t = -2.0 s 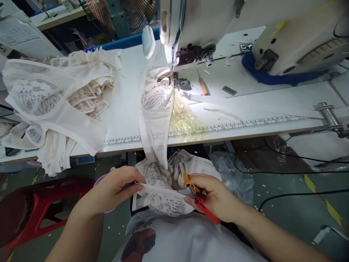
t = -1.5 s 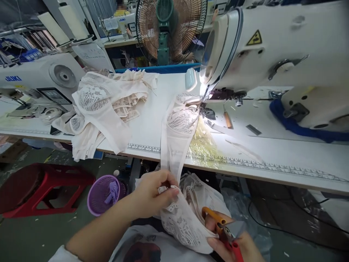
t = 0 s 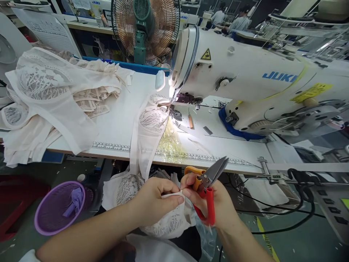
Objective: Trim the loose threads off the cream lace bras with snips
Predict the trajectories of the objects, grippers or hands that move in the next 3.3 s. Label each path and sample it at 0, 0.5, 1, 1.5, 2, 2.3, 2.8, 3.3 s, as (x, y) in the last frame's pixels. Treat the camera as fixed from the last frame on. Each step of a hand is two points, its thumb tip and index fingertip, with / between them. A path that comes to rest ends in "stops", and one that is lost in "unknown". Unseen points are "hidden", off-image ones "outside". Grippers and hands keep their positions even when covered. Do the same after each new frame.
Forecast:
red and orange handled scissors: (204, 186) (193, 209) (193, 209) (197, 205) (178, 213) (180, 224) outside (229, 215)
cream lace bra: (170, 218) (163, 211) (160, 210) (160, 208) (149, 204) (140, 209) outside (151, 237)
left hand: (184, 198)/(174, 206) (175, 190)/(167, 196) (174, 187)/(167, 192) (172, 186)/(165, 191) (152, 174)/(150, 178) (133, 172)/(127, 178) outside (35, 203)/(55, 200)
right hand: (183, 189)/(187, 188) (202, 228)/(197, 222) (185, 226)/(199, 220) (185, 208)/(199, 215) (178, 215)/(172, 211) (173, 222)/(169, 223) outside/(124, 250) (210, 216)/(206, 215)

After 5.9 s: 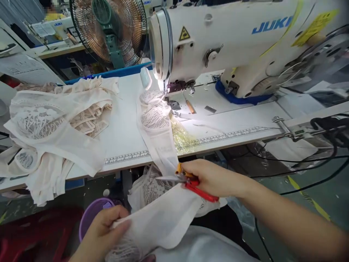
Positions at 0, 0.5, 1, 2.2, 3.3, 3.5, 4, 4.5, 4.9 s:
red and orange handled scissors: (187, 180) (161, 203) (158, 184) (192, 194) (198, 208) (195, 203) (201, 201) (205, 198) (196, 204)
cream lace bra: (155, 222) (174, 229) (163, 215) (166, 211) (169, 217) (177, 218) (180, 205) (177, 201) (170, 212)
left hand: (129, 220)/(126, 231) (160, 216)/(163, 207) (160, 200)/(156, 203) (159, 198)/(157, 202) (168, 203)/(163, 209) (176, 204)/(172, 196) (153, 200)/(157, 201) (173, 204)/(172, 209) (151, 203)/(156, 204)
right hand: (190, 185)/(189, 187) (175, 206)/(176, 205) (171, 188)/(172, 186) (180, 211)/(189, 198) (186, 218)/(204, 216) (181, 208)/(187, 201) unknown

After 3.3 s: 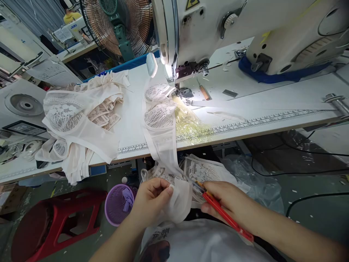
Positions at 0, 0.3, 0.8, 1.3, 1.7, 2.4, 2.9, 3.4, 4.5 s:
red and orange handled scissors: (208, 196) (205, 191) (211, 190) (217, 188) (207, 193) (232, 201) (258, 181) (248, 186) (254, 191)
cream lace bra: (177, 202) (184, 204) (190, 193) (187, 189) (179, 199) (194, 197) (222, 202) (215, 200) (209, 199)
left hand: (176, 189)/(172, 194) (184, 191)/(181, 183) (163, 186)/(167, 187) (182, 191)/(182, 195) (160, 188)/(166, 190) (179, 185)/(179, 169) (219, 188)/(220, 177) (219, 182)/(211, 188) (212, 178)/(204, 185)
right hand: (196, 205)/(215, 205) (189, 195)/(196, 189) unknown

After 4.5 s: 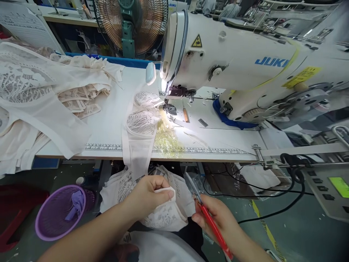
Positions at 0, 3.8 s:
red and orange handled scissors: (203, 208) (133, 221)
cream lace bra: (141, 127) (126, 211)
left hand: (175, 192)/(167, 198) (121, 228)/(123, 231)
right hand: (189, 215)/(204, 220) (138, 238)/(145, 240)

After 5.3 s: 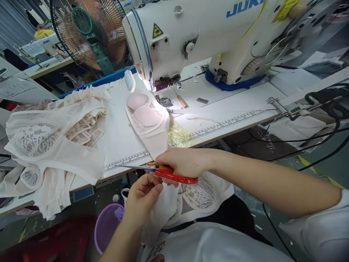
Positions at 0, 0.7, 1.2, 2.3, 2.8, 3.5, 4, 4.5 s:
red and orange handled scissors: (158, 170) (159, 175) (193, 203) (189, 200) (196, 192) (193, 203) (200, 197) (224, 194)
cream lace bra: (162, 207) (167, 208) (162, 213) (168, 209) (185, 209) (182, 205) (170, 212) (189, 209)
left hand: (161, 183)/(159, 187) (164, 186)/(166, 192) (154, 188)/(154, 197) (161, 190)/(161, 201) (182, 197)/(187, 202) (178, 206)/(178, 206) (141, 200)/(148, 200) (174, 192)/(171, 172)
right hand: (169, 181)/(169, 179) (173, 182)/(171, 178) (193, 222)/(204, 216) (181, 213)/(195, 208) (188, 196)/(194, 193) (201, 200)/(199, 201) (203, 201)/(207, 198) (208, 197)/(215, 196)

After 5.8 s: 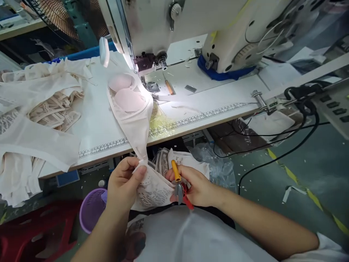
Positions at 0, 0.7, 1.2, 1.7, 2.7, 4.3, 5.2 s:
red and orange handled scissors: (180, 188) (177, 193) (178, 202) (189, 204) (190, 186) (179, 187) (184, 182)
cream lace bra: (154, 189) (152, 192) (147, 195) (149, 194) (157, 200) (151, 204) (151, 204)
left hand: (144, 166)/(140, 167) (137, 168)/(134, 169) (129, 178)/(128, 179) (123, 177)/(124, 177) (158, 180)/(157, 179) (151, 177)/(147, 186) (154, 175)/(148, 182)
right hand: (170, 198)/(172, 185) (182, 193)/(188, 192) (181, 200)/(189, 199) (189, 198)/(188, 205) (188, 204)/(196, 195) (174, 202)/(188, 191) (178, 204)/(195, 186)

